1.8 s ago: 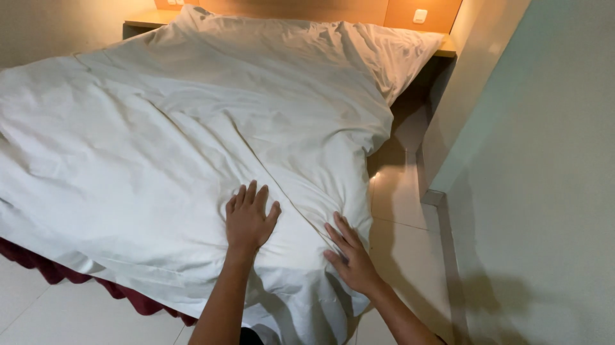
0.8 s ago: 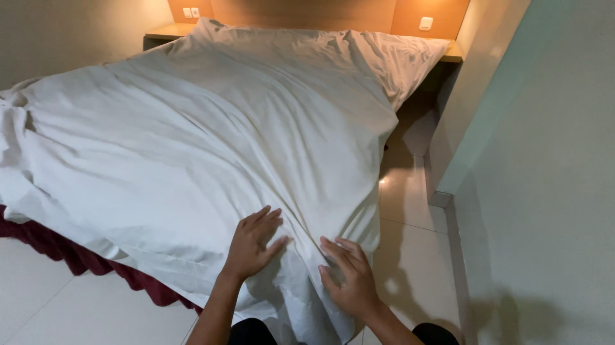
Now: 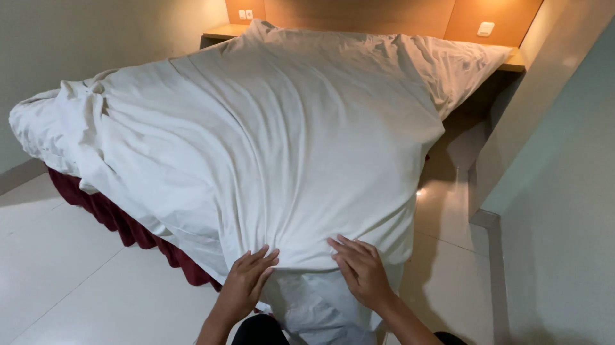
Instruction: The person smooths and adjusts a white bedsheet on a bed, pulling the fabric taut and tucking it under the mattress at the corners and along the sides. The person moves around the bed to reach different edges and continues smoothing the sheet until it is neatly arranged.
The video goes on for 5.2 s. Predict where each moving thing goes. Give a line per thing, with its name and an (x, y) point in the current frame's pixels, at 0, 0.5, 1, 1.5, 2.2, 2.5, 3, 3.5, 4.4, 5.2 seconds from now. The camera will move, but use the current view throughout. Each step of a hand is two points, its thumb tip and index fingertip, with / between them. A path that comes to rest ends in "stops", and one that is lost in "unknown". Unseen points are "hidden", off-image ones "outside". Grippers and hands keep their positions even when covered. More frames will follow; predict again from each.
left hand: (268, 270)/(276, 259) (341, 265)/(334, 231) (353, 254)/(350, 237) (344, 247)/(345, 231) (325, 275)/(332, 262) (301, 249)/(303, 229) (261, 217)/(230, 198) (246, 203)/(237, 199) (309, 207)/(301, 192) (313, 209)/(302, 191)
right hand: (338, 259)/(333, 256) (338, 269)/(336, 247) (388, 262)/(389, 233) (385, 238)/(370, 210) (386, 267)/(374, 245) (376, 262)/(369, 243) (309, 240)/(317, 209) (307, 234)/(315, 204) (319, 220)/(329, 197) (333, 200)/(343, 180)

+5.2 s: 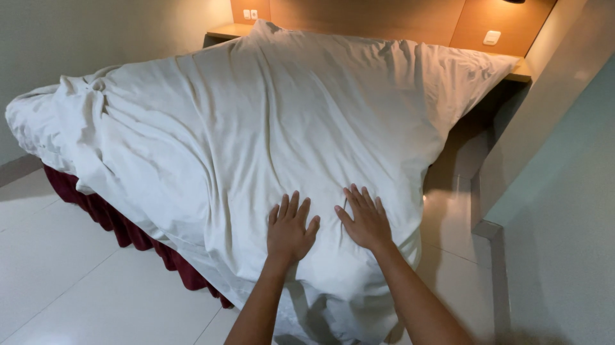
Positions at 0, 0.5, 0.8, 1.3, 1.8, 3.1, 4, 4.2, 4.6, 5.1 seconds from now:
white bedsheet: (269, 123) (275, 80) (283, 97) stops
left hand: (316, 218)/(306, 199) (319, 242)/(307, 219) (311, 255)/(301, 229) (279, 121)/(265, 103) outside outside outside outside outside outside
right hand: (337, 209)/(347, 188) (344, 221)/(349, 206) (352, 228)/(356, 215) (408, 129)/(403, 98) (381, 3)/outside outside outside outside outside outside

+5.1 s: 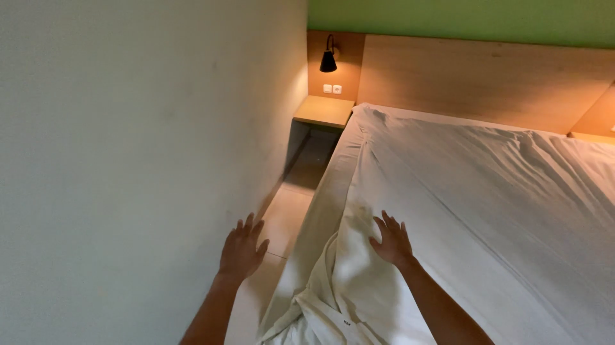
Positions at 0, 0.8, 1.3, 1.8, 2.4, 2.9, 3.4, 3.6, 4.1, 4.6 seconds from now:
left hand: (265, 241)/(259, 220) (230, 195)/(234, 178) (215, 186)/(219, 170) (249, 147)/(251, 134) (286, 113)/(289, 102) (305, 100)/(309, 90) (325, 91)/(328, 83) (335, 87)/(339, 80) (346, 89)/(350, 84) (356, 101)/(359, 98)
right hand: (370, 238)/(376, 215) (347, 237)/(363, 221) (331, 224)/(347, 208) (340, 192)/(354, 179) (365, 165)/(379, 155) (370, 146)/(385, 140) (379, 133)/(392, 128) (385, 122)/(398, 117) (387, 113)/(398, 108) (379, 109)/(387, 106)

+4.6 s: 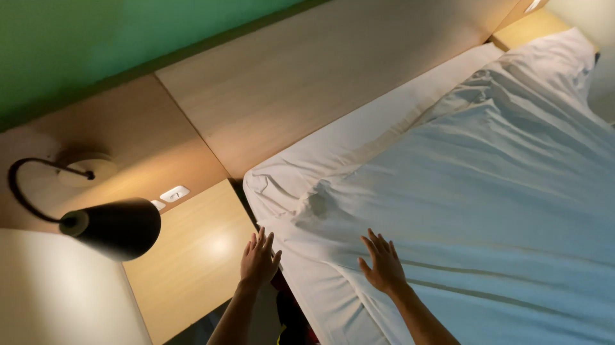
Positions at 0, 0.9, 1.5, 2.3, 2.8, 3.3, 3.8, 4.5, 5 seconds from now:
white bedsheet: (500, 216) (410, 189) (422, 212) (463, 264) (453, 261) (467, 269) (496, 283) (527, 312) (521, 289)
left hand: (280, 253)/(270, 233) (286, 225)/(285, 218) (292, 241)/(292, 230) (337, 253)/(351, 235) (344, 253)/(358, 234) (348, 252)/(366, 239) (358, 286)/(376, 261) (384, 300)/(403, 286) (332, 250)/(355, 236)
right hand: (360, 260)/(364, 235) (289, 239)/(306, 209) (319, 260)/(330, 232) (366, 312)/(389, 279) (367, 297)/(387, 277) (389, 306)/(398, 279) (417, 342)/(422, 308) outside/(464, 340) (401, 325)/(406, 293)

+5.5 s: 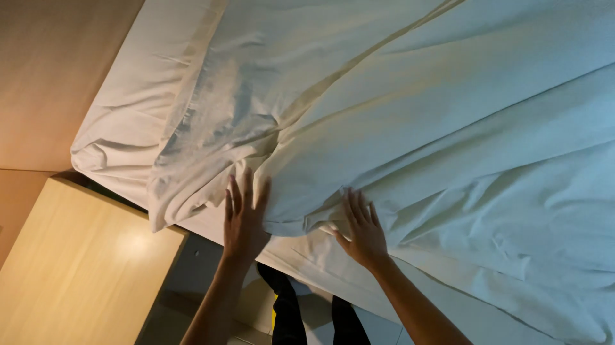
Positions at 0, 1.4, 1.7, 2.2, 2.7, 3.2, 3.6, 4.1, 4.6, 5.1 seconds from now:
white bedsheet: (437, 120) (438, 115) (429, 117) (423, 138) (417, 129) (415, 132) (429, 143) (485, 146) (516, 158) (538, 174)
left hand: (271, 214)/(266, 176) (384, 233)/(384, 199) (383, 231)/(385, 200) (384, 236)/(385, 202) (385, 229)/(387, 201) (390, 231)/(390, 200) (386, 228)/(392, 199) (420, 259)/(414, 236) (431, 265)/(449, 241) (432, 318)/(449, 283)
right hand: (333, 229)/(347, 194) (396, 234)/(417, 201) (396, 233)/(415, 202) (397, 234)/(417, 203) (395, 235)/(414, 203) (396, 236)/(416, 203) (398, 234)/(418, 201) (442, 266)/(454, 225) (470, 286)/(465, 262) (515, 295)/(528, 270)

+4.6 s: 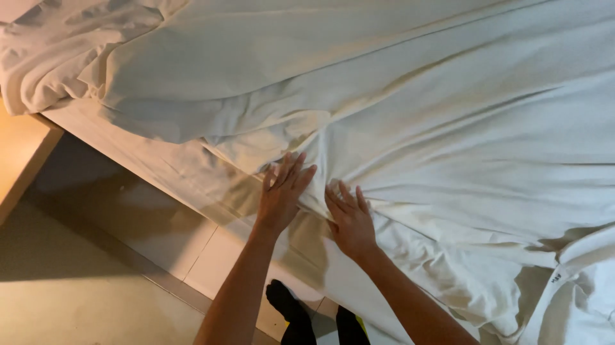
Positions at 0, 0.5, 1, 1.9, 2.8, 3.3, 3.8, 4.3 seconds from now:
white bedsheet: (389, 72) (407, 90) (426, 125) (433, 149) (445, 176) (481, 187) (515, 200) (531, 229)
left hand: (293, 194)/(312, 167) (277, 249)/(300, 211) (332, 277)/(341, 244) (351, 285)/(371, 250) (352, 274)/(368, 246) (410, 281)/(399, 261) (414, 301)/(409, 293) outside
right hand: (331, 223)/(326, 192) (379, 239)/(388, 207) (371, 295)/(371, 260) (406, 307)/(415, 256) (403, 285)/(411, 255) (408, 307)/(417, 266) (470, 316)/(469, 311) outside

